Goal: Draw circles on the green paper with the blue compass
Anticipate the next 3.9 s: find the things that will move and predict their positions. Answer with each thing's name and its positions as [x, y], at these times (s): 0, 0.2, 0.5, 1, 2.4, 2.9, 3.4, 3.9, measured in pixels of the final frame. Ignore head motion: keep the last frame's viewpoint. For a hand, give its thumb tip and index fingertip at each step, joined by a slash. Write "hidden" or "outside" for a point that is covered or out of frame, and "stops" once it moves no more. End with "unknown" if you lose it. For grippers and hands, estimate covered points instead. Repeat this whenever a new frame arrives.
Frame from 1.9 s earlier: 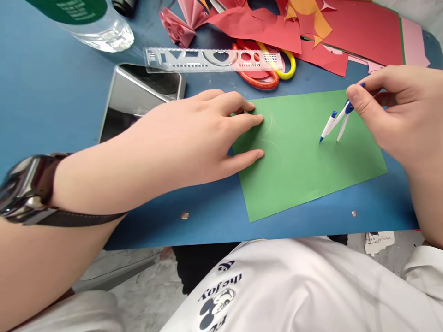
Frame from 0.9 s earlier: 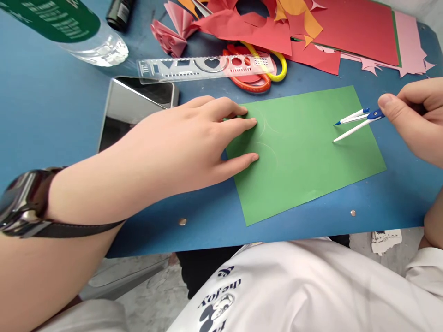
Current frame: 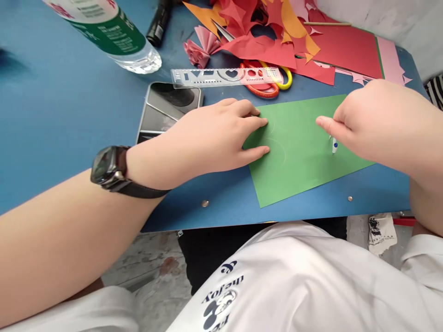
blue and white compass: [334, 143] [331, 130] [334, 132] [353, 141] [342, 141] [340, 114] [354, 132] [330, 127]
right hand: [313, 123]/[346, 132] [321, 102]/[348, 113] [342, 119]/[373, 132] [355, 135]/[399, 139] [361, 122]/[350, 133] [351, 106]/[342, 105] [359, 131]/[389, 138] [324, 104]/[357, 119]

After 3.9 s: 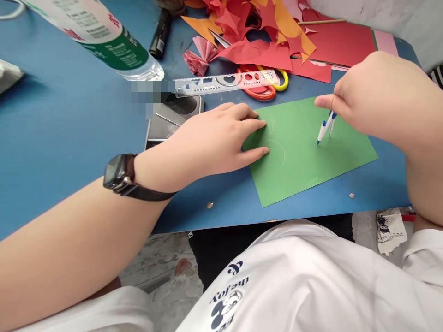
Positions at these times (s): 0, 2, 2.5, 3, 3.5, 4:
blue and white compass: [327, 124] [333, 136] [339, 113] [320, 131] [301, 147] [298, 146]
right hand: [321, 102]/[354, 114] [348, 122]/[329, 132] [349, 103]/[352, 103] unknown

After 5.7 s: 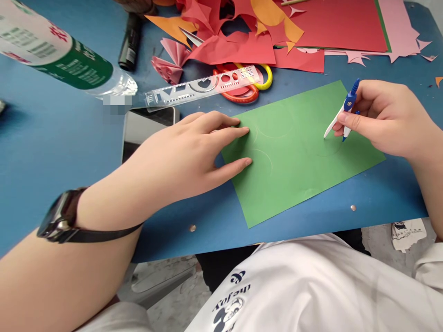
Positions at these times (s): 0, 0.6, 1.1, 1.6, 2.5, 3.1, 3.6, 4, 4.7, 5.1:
blue and white compass: [345, 109] [344, 111] [344, 113] [381, 62] [376, 79] [381, 67] stops
green paper sheet with circle marks: [299, 151] [299, 151] [299, 151] [299, 151] [299, 151] [309, 150] [306, 152] [306, 155] hidden hidden
left hand: [248, 158]/[252, 137] [246, 158]/[252, 136] [246, 157]/[252, 136] [249, 154]/[249, 134] [208, 122]/[192, 97] [224, 121]/[189, 70] [242, 109]/[241, 95] [266, 129]/[256, 106] [258, 87]/[243, 53] [251, 80]/[241, 61]
right hand: [327, 125]/[345, 119] [327, 126]/[345, 121] [330, 123]/[344, 127] [367, 65]/[373, 67] [351, 90]/[357, 80] [328, 106]/[331, 86] [331, 125]/[331, 86] [338, 119]/[343, 72] [365, 80]/[391, 37] [372, 69]/[392, 46]

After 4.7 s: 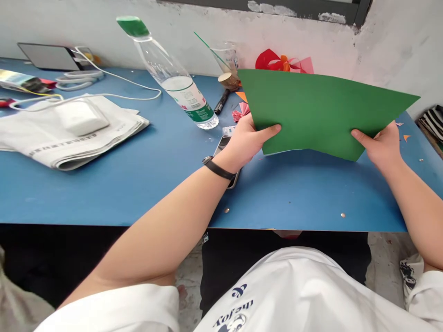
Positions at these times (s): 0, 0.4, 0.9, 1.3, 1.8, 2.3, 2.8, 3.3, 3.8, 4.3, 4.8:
blue and white compass: [356, 126] [356, 126] [356, 126] [356, 126] [356, 126] [356, 126] [356, 126] [356, 126] [340, 126] [268, 127] [256, 131]
green paper sheet with circle marks: [322, 113] [323, 107] [332, 109] [372, 80] [344, 124] [334, 125] [339, 100] [316, 99] stops
green paper sheet with crease: hidden hidden [321, 161] [316, 165] [311, 167] [315, 177] [321, 184] [322, 177] [325, 175] [321, 177] [321, 177]
left hand: [287, 131]/[280, 114] [283, 127]/[278, 117] [282, 119]/[281, 126] [291, 150]/[282, 150] [281, 153]/[278, 148] [281, 169]/[277, 154] [286, 174]/[266, 167] [289, 170]/[270, 164] [282, 159]/[269, 156] [281, 162]/[281, 149] [274, 163]/[276, 158]
right hand: [349, 131]/[364, 111] [355, 126]/[367, 115] [383, 109]/[385, 108] [402, 100]/[407, 100] [354, 121]/[352, 121] [348, 135]/[357, 130] [354, 111]/[355, 111] [349, 127]/[352, 121] unknown

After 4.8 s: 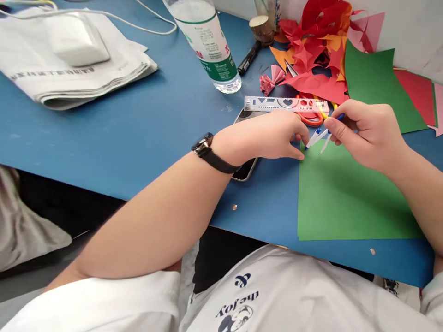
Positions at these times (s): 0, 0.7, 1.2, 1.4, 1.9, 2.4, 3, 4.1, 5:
blue and white compass: [325, 133] [325, 141] [327, 142] [326, 143] [326, 144] [326, 148] hidden hidden hidden
green paper sheet with crease: [353, 192] [353, 192] [353, 192] [353, 192] [353, 192] [353, 192] [353, 192] [360, 202] [356, 201]
left hand: [300, 156]/[302, 150] [295, 151]/[295, 155] [295, 157]/[305, 139] [295, 156]/[302, 141] [296, 155]/[300, 143] [295, 154]/[300, 142] [302, 155]/[300, 142] [315, 163]/[310, 139] [314, 158]/[315, 134]
right hand: [318, 120]/[331, 132] [320, 121]/[330, 132] [312, 122]/[329, 130] [314, 121]/[330, 129] [316, 121]/[327, 130] [319, 121]/[333, 130] [342, 104]/[377, 113] [339, 135]/[347, 116] [355, 120]/[354, 110]

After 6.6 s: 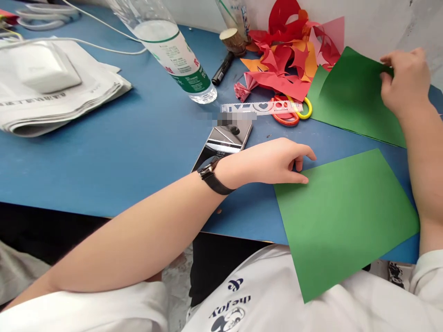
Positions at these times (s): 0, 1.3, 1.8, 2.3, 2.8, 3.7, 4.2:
green paper sheet with crease: [346, 217] [340, 220] [344, 208] [341, 193] [345, 181] [339, 182] [339, 182]
plain green paper sheet: [361, 97] [354, 109] stops
left hand: [307, 181]/[312, 163] [291, 169]/[301, 153] [289, 172]/[298, 149] [296, 151]/[291, 149] [293, 147]/[293, 139] [294, 147]/[292, 148] [284, 134]/[293, 132]
right hand: [377, 73]/[380, 56] [316, 203]/[314, 171] [328, 244]/[326, 212] [335, 240]/[334, 237] [321, 227]/[320, 234] [319, 138]/[321, 115] unknown

